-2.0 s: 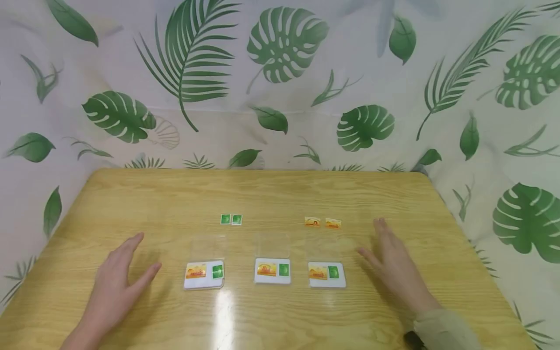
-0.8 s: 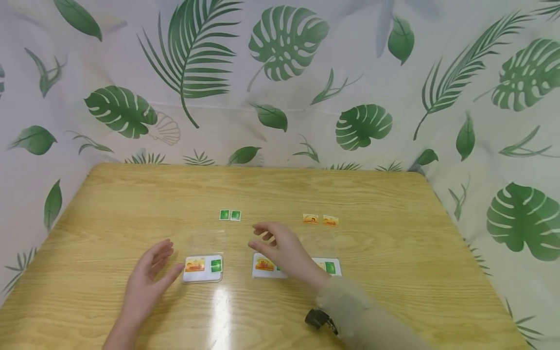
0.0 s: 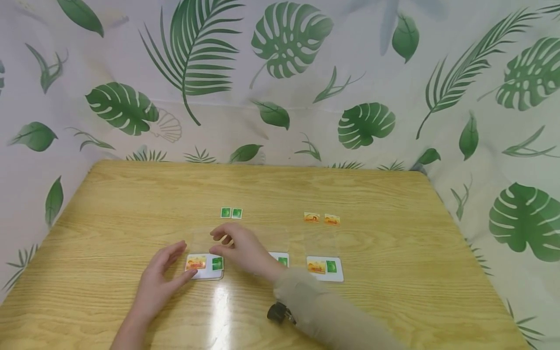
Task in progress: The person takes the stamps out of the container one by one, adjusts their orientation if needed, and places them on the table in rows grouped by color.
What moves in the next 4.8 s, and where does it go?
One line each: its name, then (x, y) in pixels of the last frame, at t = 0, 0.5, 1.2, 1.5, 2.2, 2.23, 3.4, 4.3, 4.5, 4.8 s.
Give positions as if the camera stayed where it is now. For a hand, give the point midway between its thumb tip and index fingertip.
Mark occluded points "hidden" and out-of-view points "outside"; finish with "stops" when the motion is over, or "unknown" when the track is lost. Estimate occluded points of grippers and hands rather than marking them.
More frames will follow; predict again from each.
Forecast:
yellow-orange stamp: (196, 262) (196, 262) (195, 262) (196, 262) (196, 262) (196, 262) (197, 260) (214, 253) (223, 248) (242, 239)
right hand: (225, 237) (216, 247) (212, 256) (212, 256) (212, 255) (213, 255) (214, 253) (229, 243) (238, 238) (255, 230)

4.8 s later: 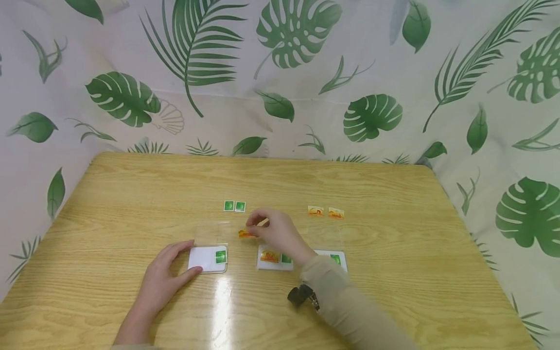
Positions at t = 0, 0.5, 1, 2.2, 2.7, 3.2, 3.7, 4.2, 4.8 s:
yellow-orange stamp: (246, 232) (276, 215) (291, 209) (298, 209) stops
right hand: (259, 224) (286, 207) (300, 201) (306, 204) (306, 203) (297, 203) (262, 221) (241, 240) (237, 249)

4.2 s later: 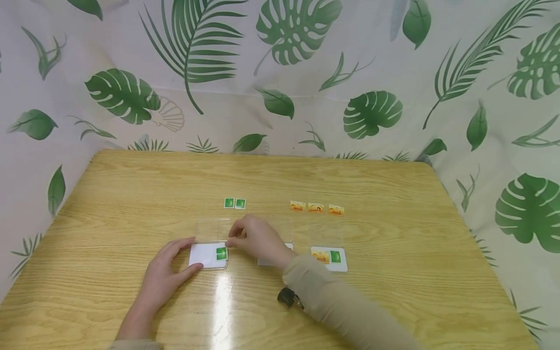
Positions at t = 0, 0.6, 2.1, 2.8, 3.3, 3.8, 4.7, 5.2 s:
green stamp: (221, 253) (222, 253) (227, 232) (219, 205) stops
right hand: (242, 237) (238, 246) (240, 224) (234, 199) stops

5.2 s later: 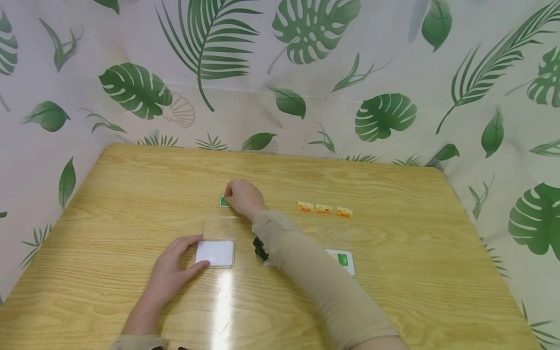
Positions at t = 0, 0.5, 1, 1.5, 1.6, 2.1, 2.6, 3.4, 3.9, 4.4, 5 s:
left hand: (221, 243) (221, 243) (222, 243) (221, 243) (221, 242) (231, 239) (268, 240) (286, 244) stops
right hand: (240, 197) (243, 197) (251, 210) (265, 223) (268, 225) (280, 233) (285, 241) stops

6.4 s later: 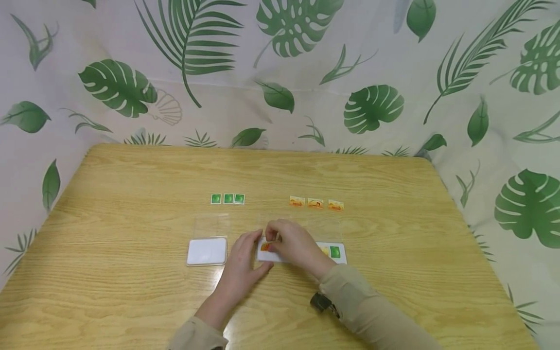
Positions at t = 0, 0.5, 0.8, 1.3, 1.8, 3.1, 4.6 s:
yellow-orange stamp: (269, 247) (268, 242) (270, 233) (293, 223) (326, 212) (349, 206) (350, 207)
right hand: (279, 238) (275, 236) (279, 226) (300, 213) (329, 203) (351, 198) (351, 200)

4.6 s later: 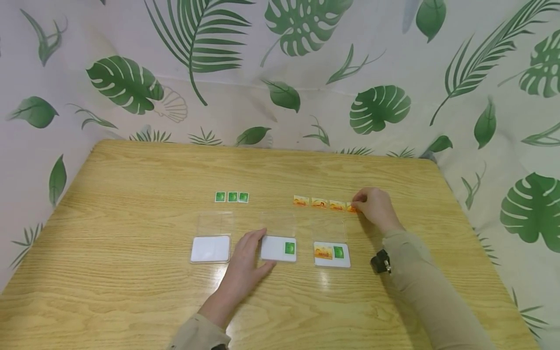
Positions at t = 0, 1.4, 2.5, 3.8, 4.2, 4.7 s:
green stamp: (290, 248) (290, 248) (290, 246) (289, 240) (286, 233) (268, 209)
right hand: (355, 200) (304, 227) (293, 240) (293, 237) (290, 229) (274, 206)

